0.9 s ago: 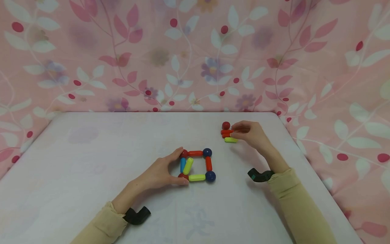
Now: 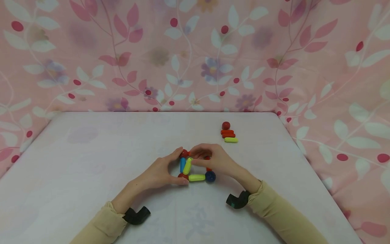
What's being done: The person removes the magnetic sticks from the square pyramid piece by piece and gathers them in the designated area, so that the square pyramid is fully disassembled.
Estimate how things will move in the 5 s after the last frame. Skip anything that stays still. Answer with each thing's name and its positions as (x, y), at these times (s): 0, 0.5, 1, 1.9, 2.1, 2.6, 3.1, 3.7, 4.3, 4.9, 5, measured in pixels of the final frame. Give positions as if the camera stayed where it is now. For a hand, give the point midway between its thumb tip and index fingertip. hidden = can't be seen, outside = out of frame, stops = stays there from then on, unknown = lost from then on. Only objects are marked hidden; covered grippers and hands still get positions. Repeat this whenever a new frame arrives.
yellow magnetic stick: (188, 166) (188, 166) (190, 167) (193, 169) (194, 169) (194, 170) (201, 154) (229, 134) (235, 141) (233, 146) (233, 145)
right hand: (190, 159) (186, 165) (188, 166) (191, 170) (192, 171) (193, 171) (201, 155) (231, 132) (239, 140) (236, 145) (236, 145)

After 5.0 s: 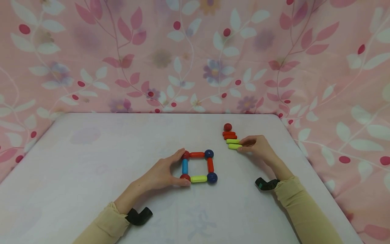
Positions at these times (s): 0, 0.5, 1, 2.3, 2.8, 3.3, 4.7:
right hand: (238, 146) (238, 147) (239, 146) (213, 140) (204, 155) (203, 155) (209, 153)

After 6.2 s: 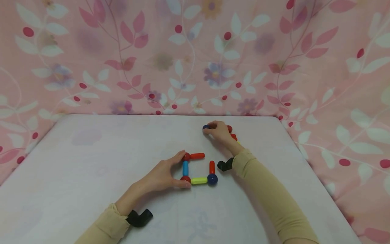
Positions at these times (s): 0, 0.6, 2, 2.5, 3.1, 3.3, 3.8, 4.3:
right hand: (204, 128) (206, 127) (212, 154) (209, 165) stops

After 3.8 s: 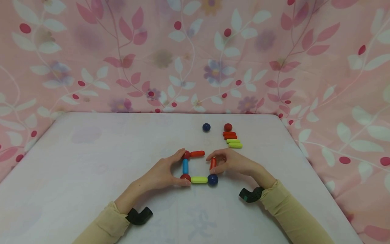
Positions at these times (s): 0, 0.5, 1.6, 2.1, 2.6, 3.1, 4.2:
red magnetic stick: (213, 165) (214, 162) (236, 149) stops
right hand: (207, 166) (209, 165) (233, 149) (239, 152) stops

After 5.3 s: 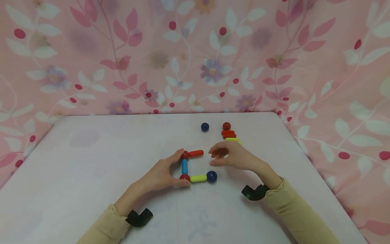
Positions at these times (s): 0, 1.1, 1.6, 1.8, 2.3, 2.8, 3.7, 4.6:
dark blue magnetic ball: (211, 176) (210, 172) (210, 172) (210, 172) (213, 167) (211, 162) (210, 152) (204, 131)
right hand: (209, 160) (205, 174) (205, 174) (205, 174) (208, 169) (207, 164) (207, 154) (202, 131)

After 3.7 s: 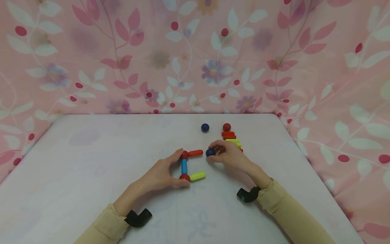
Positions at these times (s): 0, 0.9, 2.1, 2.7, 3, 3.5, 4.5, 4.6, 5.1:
dark blue magnetic ball: (211, 153) (205, 132) (199, 134) stops
right hand: (208, 155) (202, 131) (200, 136) (201, 136) (203, 132) (196, 151) (189, 159) stops

